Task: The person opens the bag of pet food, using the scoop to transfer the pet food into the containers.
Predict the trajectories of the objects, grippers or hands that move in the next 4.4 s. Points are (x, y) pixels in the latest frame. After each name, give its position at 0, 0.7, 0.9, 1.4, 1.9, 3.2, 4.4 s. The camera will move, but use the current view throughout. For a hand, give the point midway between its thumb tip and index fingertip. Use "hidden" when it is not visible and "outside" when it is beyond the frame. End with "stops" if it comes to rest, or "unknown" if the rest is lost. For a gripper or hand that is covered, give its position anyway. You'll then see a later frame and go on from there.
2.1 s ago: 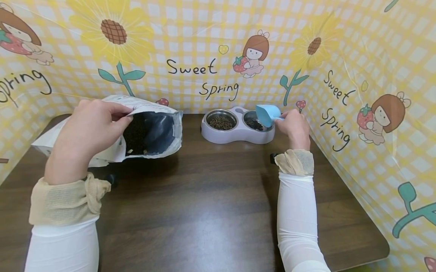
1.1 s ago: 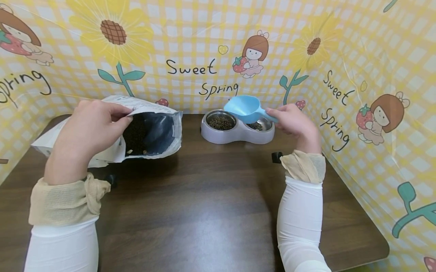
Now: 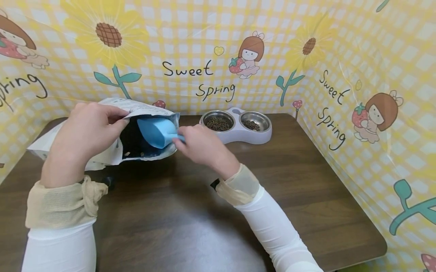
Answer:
blue plastic scoop: (159, 132) (144, 145) (144, 146) (139, 146) (144, 142) (159, 136) (203, 128)
right hand: (173, 143) (157, 152) (158, 152) (152, 150) (161, 144) (188, 135) (233, 128)

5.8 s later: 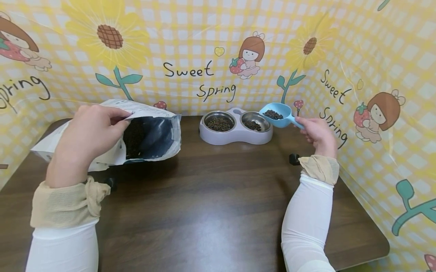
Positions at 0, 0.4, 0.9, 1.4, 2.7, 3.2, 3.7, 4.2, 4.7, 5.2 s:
blue plastic scoop: (279, 116) (276, 118) (272, 118) (271, 117) (269, 114) (269, 109) (272, 108) (246, 113) (217, 131) (193, 130)
right hand: (286, 122) (283, 125) (280, 126) (277, 122) (272, 119) (271, 117) (275, 115) (266, 124) (237, 133) (198, 139)

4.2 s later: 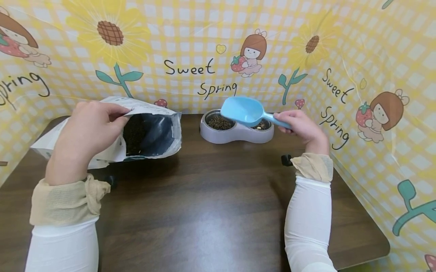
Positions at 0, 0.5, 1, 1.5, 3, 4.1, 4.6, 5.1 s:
blue plastic scoop: (248, 112) (220, 130) (198, 129) (194, 132) (178, 122) stops
left hand: (124, 114) (123, 114) (124, 113) (124, 114) (124, 114) (123, 111) (121, 106) (116, 97)
right hand: (268, 123) (238, 132) (199, 138) (185, 151) (190, 137) (164, 137) (163, 128) (160, 112)

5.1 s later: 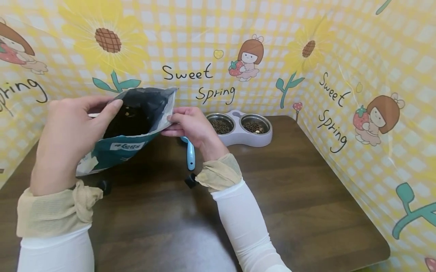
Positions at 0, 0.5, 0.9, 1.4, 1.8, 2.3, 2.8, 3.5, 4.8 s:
teal and white pet food bag: (119, 134) (113, 127) (108, 125) (106, 125) (103, 123) (100, 120) (97, 121) (94, 116) (98, 119)
left hand: (114, 102) (96, 97) (96, 104) (86, 95) (77, 90) (62, 89) (51, 87) (26, 77) (34, 76)
right hand: (158, 117) (151, 102) (144, 96) (145, 93) (145, 77) (138, 72) (138, 65) (137, 56) (51, 78)

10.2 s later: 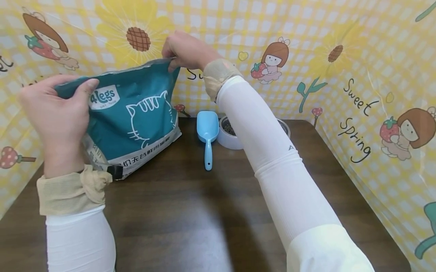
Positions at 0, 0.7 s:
left hand: (86, 75) (78, 80)
right hand: (162, 70) (155, 62)

